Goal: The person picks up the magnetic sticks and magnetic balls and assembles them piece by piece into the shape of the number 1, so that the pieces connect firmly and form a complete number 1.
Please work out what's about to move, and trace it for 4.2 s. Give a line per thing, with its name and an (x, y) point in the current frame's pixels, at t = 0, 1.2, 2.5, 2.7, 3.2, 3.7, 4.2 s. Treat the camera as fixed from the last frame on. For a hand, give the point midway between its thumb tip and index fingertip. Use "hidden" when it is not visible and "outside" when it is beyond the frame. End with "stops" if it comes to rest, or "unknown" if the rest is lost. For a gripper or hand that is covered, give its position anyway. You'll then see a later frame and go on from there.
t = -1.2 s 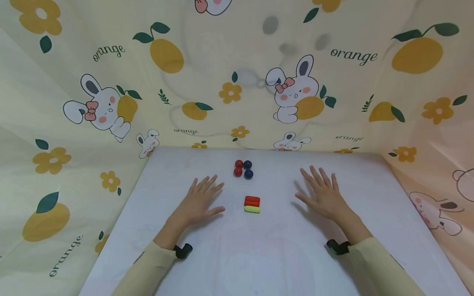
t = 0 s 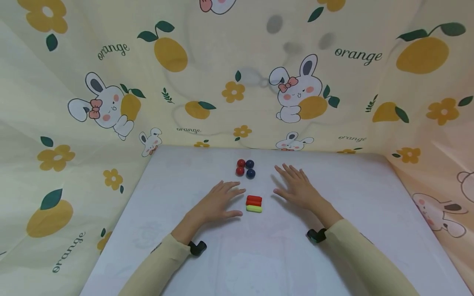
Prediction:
left hand: (248, 202) (257, 208) (255, 213) (255, 214) (254, 211) (254, 207) (256, 203)
right hand: (279, 179) (264, 176) (258, 175) stops

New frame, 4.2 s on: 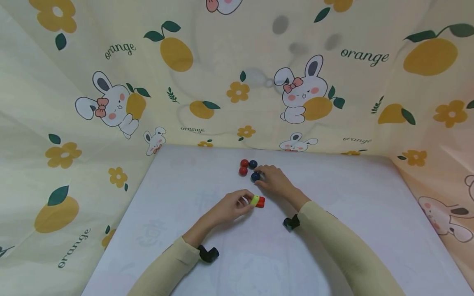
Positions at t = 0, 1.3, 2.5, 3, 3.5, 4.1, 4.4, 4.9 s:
yellow-green magnetic stick: (254, 201) (259, 200) (262, 201) (264, 202) (266, 201) (274, 199) (277, 198) (279, 201)
blue magnetic ball: (256, 177) (269, 182) (266, 187) (266, 189) (268, 188) (276, 185) (279, 185) (280, 188)
left hand: (259, 203) (263, 202) (267, 203) (269, 204) (270, 203) (259, 194) (252, 186) (246, 180)
right hand: (260, 177) (273, 183) (270, 188) (271, 189) (273, 189) (280, 187) (283, 186) (284, 188)

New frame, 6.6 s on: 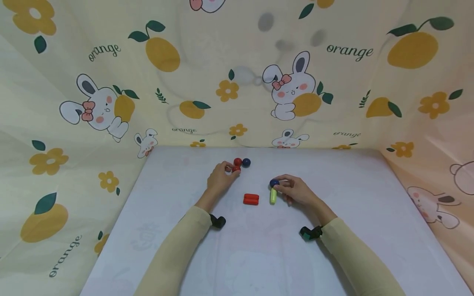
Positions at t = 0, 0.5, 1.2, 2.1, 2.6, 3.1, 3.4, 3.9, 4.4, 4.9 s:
red magnetic ball: (236, 169) (235, 173) (240, 180) (255, 195) (263, 202) (267, 205) (269, 206) (271, 206) stops
left hand: (240, 170) (239, 173) (244, 181) (259, 195) (268, 202) (271, 206) (272, 206) stops

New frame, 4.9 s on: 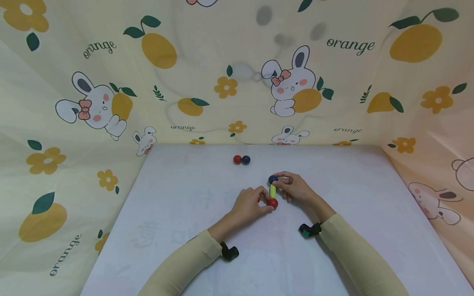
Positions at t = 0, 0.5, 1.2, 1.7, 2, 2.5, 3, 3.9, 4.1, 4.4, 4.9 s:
yellow-green magnetic stick: (273, 192) (272, 191) (272, 188) (271, 187) (271, 186) (270, 184) (270, 184) (271, 182) (271, 181) stops
red magnetic ball: (273, 203) (272, 202) (272, 199) (271, 198) (272, 197) (271, 195) (270, 194) (271, 192) stops
left hand: (275, 204) (276, 203) (274, 200) (274, 198) (274, 196) (273, 195) (272, 194) (262, 189) (258, 189) (256, 192) (256, 193)
right hand: (277, 180) (278, 180) (282, 180) (282, 191) (280, 192) (279, 193) (277, 194) (277, 191) stops

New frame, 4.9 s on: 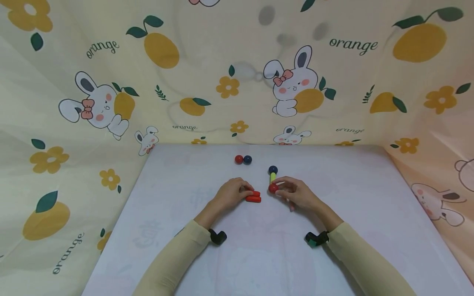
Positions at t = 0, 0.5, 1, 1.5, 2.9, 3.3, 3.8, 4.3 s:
red magnetic stick: (254, 193) (253, 189) (256, 189) (260, 191) (273, 201) stops
left hand: (257, 193) (256, 189) (259, 189) (262, 191) (277, 202) stops

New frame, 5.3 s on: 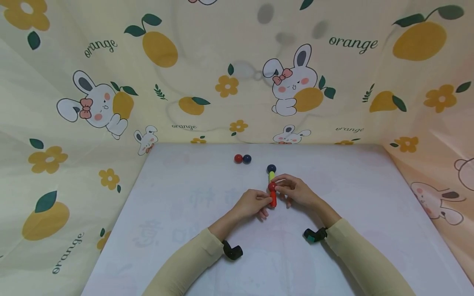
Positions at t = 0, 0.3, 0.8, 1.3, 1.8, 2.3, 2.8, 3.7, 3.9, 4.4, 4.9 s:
red magnetic ball: (238, 159) (238, 159) (238, 159) (238, 159) (238, 159) (238, 159) (238, 158) (236, 160) (235, 161) (236, 167) (241, 173)
left hand: (276, 199) (275, 201) (270, 198) (260, 186) (244, 168) (241, 160) (243, 158) (241, 161) (241, 162) (241, 167) (245, 174)

